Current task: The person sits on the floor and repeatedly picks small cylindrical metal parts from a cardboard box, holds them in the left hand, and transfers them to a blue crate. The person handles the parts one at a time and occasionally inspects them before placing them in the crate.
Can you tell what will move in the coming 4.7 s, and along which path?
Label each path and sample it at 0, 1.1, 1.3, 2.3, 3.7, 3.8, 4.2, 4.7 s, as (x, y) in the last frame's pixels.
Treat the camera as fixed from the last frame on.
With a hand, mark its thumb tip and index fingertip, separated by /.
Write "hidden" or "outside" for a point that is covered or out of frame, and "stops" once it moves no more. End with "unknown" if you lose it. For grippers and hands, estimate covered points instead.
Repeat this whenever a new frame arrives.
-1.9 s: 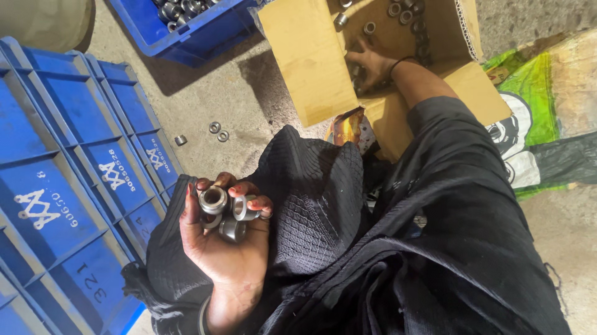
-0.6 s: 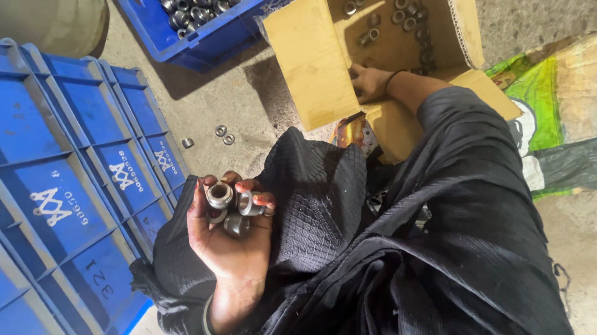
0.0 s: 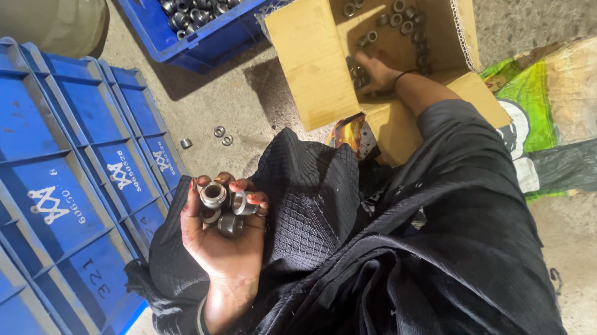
bunch of cylindrical metal parts: (227, 207) (233, 208) (226, 208) hidden (192, 174) (191, 170) (199, 172) (198, 180)
handful of cylindrical metal parts: hidden (360, 86) (362, 76) (211, 199) (183, 255) (182, 247) hidden hidden
cylindrical metal part: hidden hidden hidden hidden (219, 255) (216, 246) (236, 211) (213, 112)
left hand: (189, 191)/(202, 186) (193, 194)/(207, 185) (187, 196)/(202, 186) (186, 162)/(205, 137) (162, 173)/(167, 146) (164, 171)/(169, 146) (153, 177)/(159, 145) (148, 184)/(151, 155)
right hand: (358, 93)/(348, 74) (360, 100)/(343, 77) (353, 76)/(348, 58) (221, 215)/(183, 202) (184, 257)/(170, 246) (189, 252)/(167, 247) (192, 183)/(209, 170) (222, 122)/(205, 89)

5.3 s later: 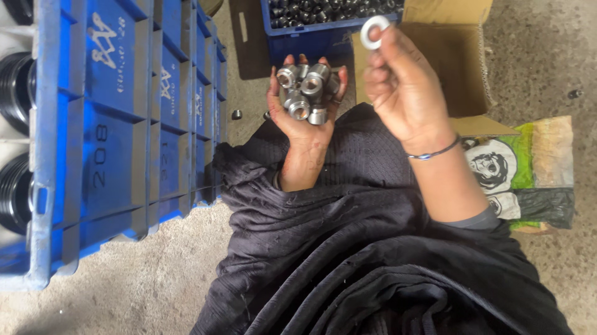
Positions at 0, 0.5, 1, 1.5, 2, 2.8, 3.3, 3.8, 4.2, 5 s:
cylindrical metal part: (375, 33) (365, 59) (366, 66) (367, 69) (373, 63) (373, 61) (373, 67) (383, 67) (358, 105) (376, 91)
cylindrical metal part: (314, 81) (314, 82) (314, 83) (314, 85) (316, 84) (317, 83) (318, 83) (321, 82) (320, 88) (346, 73)
left hand: (271, 77)/(288, 59) (270, 77)/(289, 59) (271, 79)/(291, 62) (271, 79)/(292, 61) (272, 79)/(293, 61) (274, 76)/(295, 60) (274, 75)/(296, 60) (276, 73)/(300, 55) (279, 74)/(303, 55) (283, 71)/(308, 52)
right hand: (393, 41)/(375, 40) (359, 73)/(355, 60) (352, 81)/(354, 62) (355, 81)/(351, 70) (353, 76)/(355, 60) (358, 73)/(358, 59) (357, 83)/(361, 69) (375, 61)/(378, 63) (323, 102)/(320, 81) (336, 94)/(340, 82)

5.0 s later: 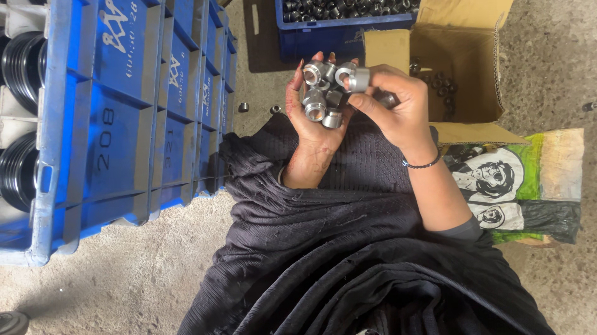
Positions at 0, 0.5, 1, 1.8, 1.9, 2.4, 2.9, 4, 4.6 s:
cylindrical metal part: (358, 80) (359, 85) (362, 82) (370, 82) (374, 84) (367, 88) (390, 72) (386, 84) (391, 70)
cylindrical metal part: (343, 74) (346, 75) (345, 76) (343, 77) (342, 77) (342, 77) (339, 76) (355, 79) (360, 75)
right hand: (347, 100)/(352, 88) (345, 104)/(346, 85) (347, 102)/(348, 79) (352, 104)/(352, 78) (357, 105)/(354, 81) (352, 103)/(352, 80) (392, 66)/(385, 70) (342, 92)/(364, 81) (349, 84)/(356, 77)

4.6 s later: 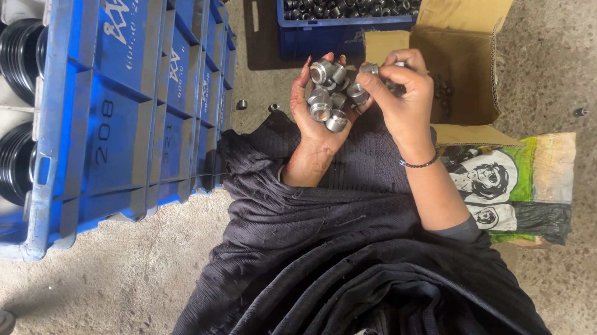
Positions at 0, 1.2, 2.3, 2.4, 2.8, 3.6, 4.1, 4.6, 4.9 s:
bunch of cylindrical metal parts: (332, 93) (337, 95) (340, 98) (339, 97) (315, 95) (306, 90) (314, 89) stops
cylindrical metal part: (368, 72) (380, 69) (384, 70) (384, 68) (358, 67) hidden hidden hidden hidden
cylindrical metal part: (357, 93) (361, 97) (364, 101) (363, 99) (339, 92) (330, 86) (336, 94) (351, 81) (367, 62)
cylindrical metal part: (337, 121) (341, 124) (343, 127) (341, 125) (323, 121) (314, 118) (327, 114) stops
left hand: (301, 70)/(329, 56) (308, 70)/(336, 63) (314, 71)/(341, 66) (312, 71)/(339, 65) (284, 70)/(308, 60) (273, 69)/(298, 57) (284, 67)/(309, 53) (282, 65)/(306, 50) (285, 65)/(312, 49)
right hand: (356, 81)/(364, 74) (395, 58)/(375, 73) (396, 61)/(385, 72) (389, 64)/(381, 73) (361, 58)/(359, 72) (331, 59)/(326, 61) (338, 89)/(332, 77) (344, 88)/(357, 82) (355, 76)/(366, 65)

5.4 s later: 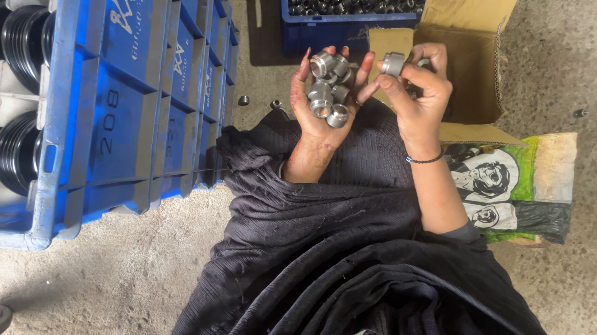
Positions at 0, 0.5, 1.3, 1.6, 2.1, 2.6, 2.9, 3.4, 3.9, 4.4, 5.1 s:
bunch of cylindrical metal parts: (330, 87) (328, 88) (325, 88) (329, 91) (329, 91) (328, 89) (327, 85) (322, 85) (316, 83) (323, 82) (322, 89)
cylindrical metal part: (393, 64) (388, 66) (385, 72) (389, 72) (385, 71) (411, 33) outside hidden hidden hidden hidden
cylindrical metal part: (338, 115) (336, 117) (335, 116) (339, 118) (339, 117) (339, 116) (339, 111) (335, 110) (331, 105) (326, 113) (382, 54)
left hand: (300, 61)/(330, 52) (298, 64)/(326, 54) (295, 66)/(323, 56) (300, 70)/(327, 59) (300, 69)/(328, 58) (299, 68)/(326, 57) (300, 62)/(326, 52) (295, 62)/(320, 52) (289, 68)/(315, 56) (298, 66)/(321, 54) (296, 68)/(321, 57)
right hand: (377, 75)/(382, 65) (376, 76)/(382, 69) (368, 86)/(378, 75) (370, 86)/(379, 76) (374, 85)/(383, 74) (421, 15)/(407, 26) outside outside (323, 111)/(324, 90) (323, 127)/(334, 114) (377, 69)/(369, 51)

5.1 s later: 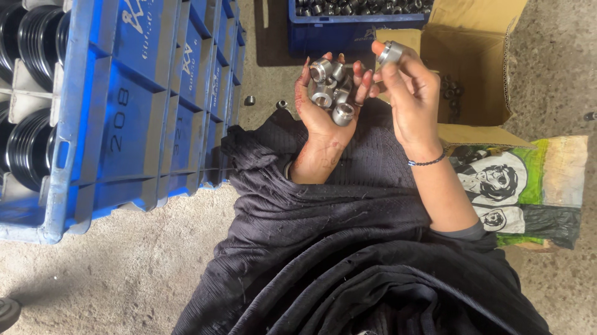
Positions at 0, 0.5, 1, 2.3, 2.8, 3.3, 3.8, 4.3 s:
cylindrical metal part: (390, 54) (397, 62) (412, 55) (408, 62) (380, 99) (375, 115) (403, 91) (409, 93)
cylindrical metal part: (343, 114) (344, 117) (343, 117) (344, 116) (340, 111) (338, 109) (375, 74) (387, 75)
left hand: (305, 68)/(329, 58) (306, 69)/(331, 58) (306, 71)/(331, 61) (306, 70)/(329, 59) (296, 65)/(322, 52) (295, 66)/(322, 48) (303, 65)/(330, 53) (305, 63)/(335, 56)
right hand: (385, 68)/(377, 51) (380, 75)/(382, 59) (394, 67)/(396, 52) (387, 76)/(391, 57) (374, 97)/(381, 78) (339, 124)/(345, 109) (368, 89)/(377, 84) (369, 88)/(380, 81)

